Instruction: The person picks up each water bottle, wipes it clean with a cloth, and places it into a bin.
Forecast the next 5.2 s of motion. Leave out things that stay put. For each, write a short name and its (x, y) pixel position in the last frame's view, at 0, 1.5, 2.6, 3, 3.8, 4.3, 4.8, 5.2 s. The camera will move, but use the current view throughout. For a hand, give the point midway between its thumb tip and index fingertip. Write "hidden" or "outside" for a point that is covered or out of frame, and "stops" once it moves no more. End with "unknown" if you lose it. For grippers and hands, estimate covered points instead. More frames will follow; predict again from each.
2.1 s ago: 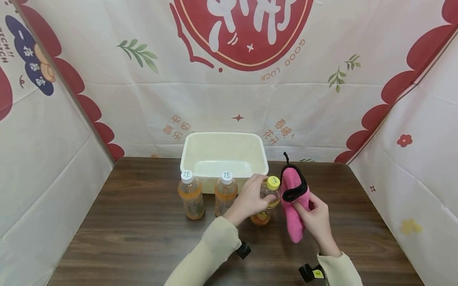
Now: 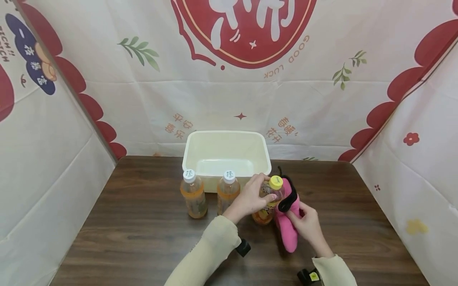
pink cloth with black trim: (288, 213) (281, 232) (289, 197) (290, 205) (281, 231) (281, 231) (288, 226) (301, 218)
right hand: (293, 209) (285, 218) (296, 196) (297, 204) (284, 217) (284, 216) (292, 216) (305, 212)

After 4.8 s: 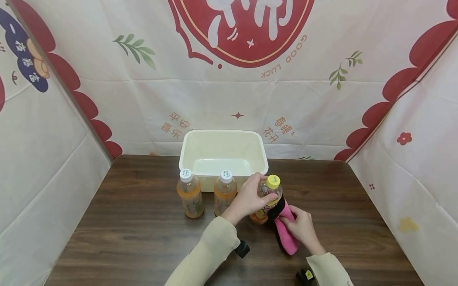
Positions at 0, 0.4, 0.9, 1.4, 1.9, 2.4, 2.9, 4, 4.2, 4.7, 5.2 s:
pink cloth with black trim: (285, 225) (297, 217) (304, 218) (304, 222) (308, 218) (310, 215) (310, 214) (307, 217) stops
right hand: (289, 215) (302, 211) (312, 218) (311, 223) (309, 219) (306, 216) (306, 216) (297, 176) (287, 170) (275, 170) (272, 171)

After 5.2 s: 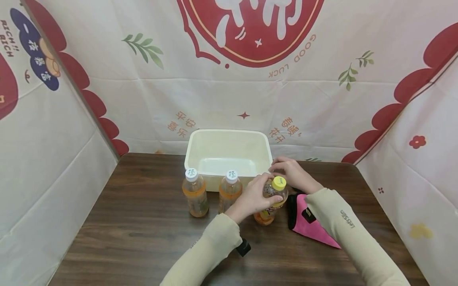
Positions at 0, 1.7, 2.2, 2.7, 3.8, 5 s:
yellow-capped drink bottle: (271, 203) (277, 152) (263, 133) (256, 138) (252, 150) (250, 154)
left hand: (286, 187) (290, 131) (274, 115) (266, 119) (262, 134) (261, 141)

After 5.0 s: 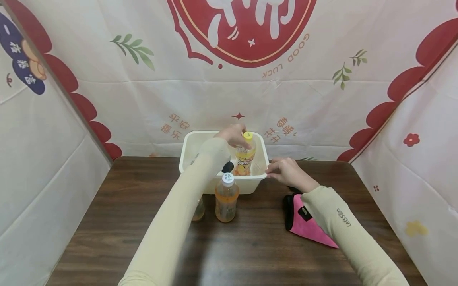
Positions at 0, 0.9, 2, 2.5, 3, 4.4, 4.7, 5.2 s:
left hand: (256, 142) (247, 128) (229, 184) (232, 184) (235, 186) stops
right hand: (273, 175) (273, 175) (273, 174) (272, 174) (272, 174) (301, 203) (303, 208) (303, 212)

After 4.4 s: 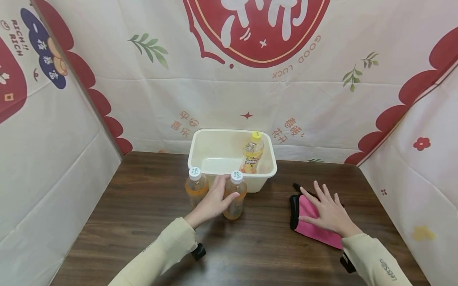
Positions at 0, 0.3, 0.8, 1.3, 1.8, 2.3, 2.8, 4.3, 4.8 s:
right hand: (307, 203) (309, 208) (309, 212) stops

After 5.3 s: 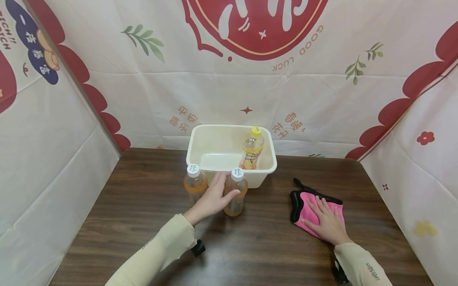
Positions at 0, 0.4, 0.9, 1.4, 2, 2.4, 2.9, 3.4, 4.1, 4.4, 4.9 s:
pink cloth with black trim: (318, 214) (318, 213) (319, 212) (318, 209) (308, 198) (297, 192) (288, 188) (277, 186) (265, 186) (260, 186) (255, 188)
right hand: (313, 210) (314, 209) (316, 207) (318, 206) (314, 201) (310, 198) (300, 198) (290, 193) (277, 189) (266, 189) (258, 191)

